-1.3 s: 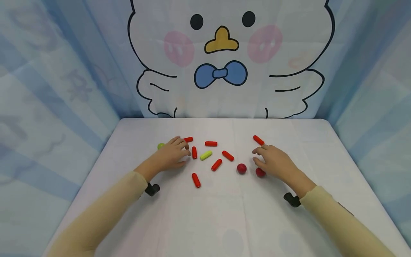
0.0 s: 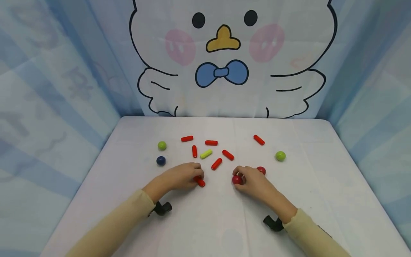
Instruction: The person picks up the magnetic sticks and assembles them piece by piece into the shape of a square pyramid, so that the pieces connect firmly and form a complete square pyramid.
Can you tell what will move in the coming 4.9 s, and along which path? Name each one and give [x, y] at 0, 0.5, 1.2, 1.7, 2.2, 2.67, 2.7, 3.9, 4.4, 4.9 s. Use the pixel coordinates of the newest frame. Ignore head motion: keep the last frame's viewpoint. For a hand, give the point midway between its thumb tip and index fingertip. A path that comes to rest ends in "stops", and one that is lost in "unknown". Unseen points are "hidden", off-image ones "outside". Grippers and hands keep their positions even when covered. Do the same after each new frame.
red magnetic stick: [200, 181] [209, 183] [218, 184] [219, 184] [218, 182] [219, 181] [219, 181] [222, 179] stops
dark blue magnetic ball: [161, 161] [161, 161] [161, 161] [161, 161] [161, 161] [161, 161] [161, 161] [167, 163] [178, 167] [190, 172]
left hand: [201, 182] [210, 183] [218, 185] [219, 185] [209, 181] [186, 166] [184, 165] [168, 162] [182, 167] [193, 174]
right hand: [236, 180] [233, 182] [229, 184] [228, 185] [229, 184] [229, 184] [230, 184] [232, 181] [231, 181] unknown

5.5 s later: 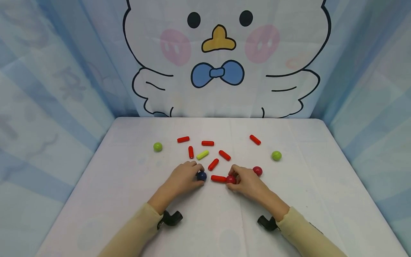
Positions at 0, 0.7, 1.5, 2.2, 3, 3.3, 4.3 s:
red magnetic stick: [218, 178] [219, 179] [218, 181] [230, 179] stops
red magnetic ball: [231, 181] [231, 179] [231, 187] [232, 194] stops
dark blue magnetic ball: [202, 176] [206, 177] [207, 179] [228, 169] stops
left hand: [204, 177] [210, 178] [217, 163] [214, 167] [220, 168] [219, 168] [171, 148]
right hand: [229, 181] [226, 179] [218, 180] [230, 172] stops

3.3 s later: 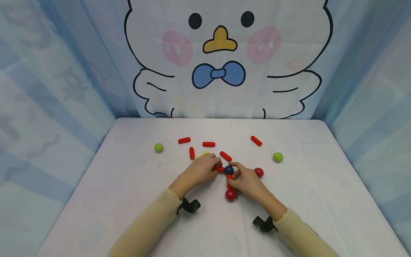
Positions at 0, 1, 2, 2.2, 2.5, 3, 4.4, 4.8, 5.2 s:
red magnetic stick: [230, 181] [230, 182] [230, 182] [230, 182] [230, 182] [230, 182] [222, 198] [217, 195] [216, 194]
red magnetic ball: [231, 195] [230, 195] [231, 196] [231, 195] [231, 195] [230, 195] [210, 204] [204, 196] [203, 195]
dark blue magnetic ball: [229, 170] [229, 170] [229, 170] [229, 170] [229, 170] [229, 170] hidden [229, 195] [228, 193]
red magnetic stick: [219, 169] [217, 169] [217, 170] [217, 169] [217, 169] [217, 170] [226, 178] stops
lime green magnetic ball: [159, 148] hidden [179, 162] [186, 164] [196, 165] [204, 168] [220, 169] [226, 169] [226, 168]
lime green magnetic stick: [204, 154] [204, 154] [204, 154] [204, 154] [204, 154] [204, 154] [202, 160] [210, 164] [213, 166]
left hand: [220, 169] [171, 148] [183, 162] [189, 164] [200, 166] [207, 169] [202, 159] [210, 164] [214, 166]

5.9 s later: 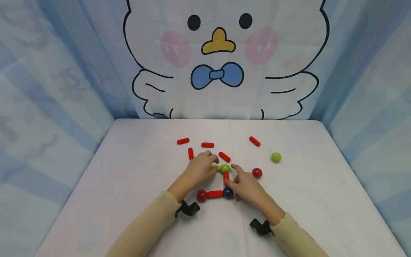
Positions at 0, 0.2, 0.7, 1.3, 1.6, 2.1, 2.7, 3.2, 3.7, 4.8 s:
red magnetic stick: [215, 194] [218, 195] [211, 184] [203, 171] [206, 170] [206, 168] [204, 169] [204, 168] hidden [202, 184]
red magnetic ball: [202, 196] [200, 194] [195, 189] [205, 165] [211, 164] [214, 163] [214, 163] [214, 163] [214, 164] [205, 171]
dark blue magnetic ball: [228, 193] [228, 192] hidden hidden hidden hidden [194, 175] [193, 172] hidden [198, 195]
red magnetic stick: [226, 179] [227, 180] [227, 182] [213, 191] [206, 191] [203, 187] [199, 183] [200, 185] [202, 188] [211, 201]
lime green magnetic ball: [225, 169] [226, 168] [228, 171] [224, 194] [215, 199] [212, 200] hidden hidden [205, 197] [224, 206]
lime green magnetic stick: [215, 168] [216, 168] [217, 167] [229, 183] [225, 191] [223, 193] [220, 193] [218, 192] [218, 194] [230, 194]
red magnetic ball: [257, 173] [257, 172] [257, 172] [254, 173] [246, 177] [234, 187] [231, 189] [230, 190] [230, 190] [236, 184]
red magnetic stick: [224, 157] [224, 157] [224, 157] [224, 157] [224, 157] [224, 157] [224, 157] [224, 157] [225, 157] [218, 173]
left hand: [219, 166] [227, 176] [228, 188] [209, 190] [205, 188] [215, 188] [217, 193] [216, 188] [209, 173] [209, 171]
right hand: [230, 173] [239, 169] [254, 169] [251, 174] [244, 177] [232, 188] [227, 190] [228, 179] [229, 159] [224, 174]

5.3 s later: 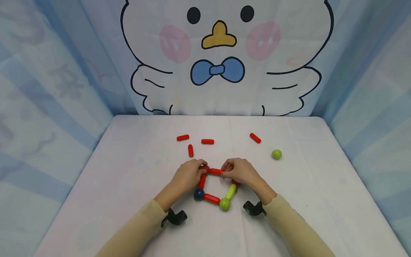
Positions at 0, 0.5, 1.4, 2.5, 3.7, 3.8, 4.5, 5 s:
red magnetic stick: [202, 182] [201, 184] [203, 185] [207, 182] [221, 189] stops
red magnetic ball: [205, 169] [205, 170] hidden [202, 170] [209, 189] stops
dark blue magnetic ball: [199, 194] [199, 194] [202, 196] [212, 194] [233, 187] stops
red magnetic stick: [212, 198] [212, 199] [216, 196] [224, 188] [232, 175] stops
lime green magnetic ball: [225, 204] [225, 203] [229, 197] [235, 184] [228, 164] stops
lime green magnetic stick: [231, 191] [230, 190] [228, 183] [228, 172] [218, 165] stops
red magnetic ball: [236, 182] [235, 179] [227, 171] [222, 163] [207, 166] stops
red magnetic stick: [216, 172] [217, 172] [216, 171] [212, 167] [207, 178] stops
red magnetic stick: [255, 138] [255, 138] [255, 138] [255, 139] [234, 154] [232, 155] stops
left hand: [208, 169] [213, 169] [214, 171] [204, 172] [211, 176] [211, 177] [211, 176] [211, 171]
right hand: [224, 173] [236, 176] [227, 169] [258, 141] [234, 155] [232, 156] [230, 160] [229, 164]

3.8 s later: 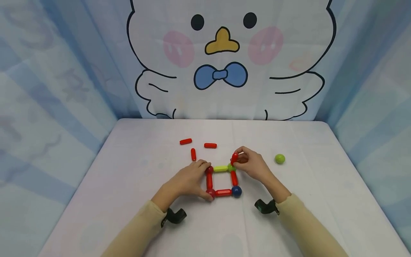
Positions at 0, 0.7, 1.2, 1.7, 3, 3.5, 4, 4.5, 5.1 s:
red magnetic stick: [223, 193] [223, 193] [222, 193] [222, 193] [222, 193] [222, 193] [222, 193] [222, 193] [217, 186]
red magnetic ball: [211, 193] [210, 193] [209, 192] [209, 192] [209, 192] [209, 192] [209, 192] [209, 192] [206, 180]
lime green magnetic ball: [231, 168] [231, 169] [233, 169] [233, 169] [233, 169] [233, 169] [233, 169] [233, 169] [239, 172]
lime green magnetic stick: [220, 169] [220, 169] [221, 169] [221, 169] [221, 169] [221, 169] [221, 169] [221, 169] [228, 167]
red magnetic ball: [209, 170] [209, 168] [210, 168] [210, 168] [210, 168] [210, 168] [210, 168] [210, 168] [218, 161]
red magnetic stick: [209, 181] [209, 181] [209, 180] [209, 180] [209, 180] [209, 180] [209, 180] [209, 180] [212, 170]
red magnetic stick: [234, 158] [233, 161] [233, 161] [234, 162] [234, 162] [234, 162] [234, 162] [234, 162] [241, 166]
red magnetic stick: [193, 155] [193, 155] [193, 155] [196, 155] [199, 161] [207, 157] [208, 160] [209, 160] [218, 152]
left hand: [213, 180] [214, 179] [214, 174] [199, 154] [203, 162] [210, 156] [211, 161] [209, 162] [213, 150]
right hand: [235, 160] [233, 164] [232, 167] [232, 169] [233, 168] [233, 168] [234, 167] [236, 168] [241, 171]

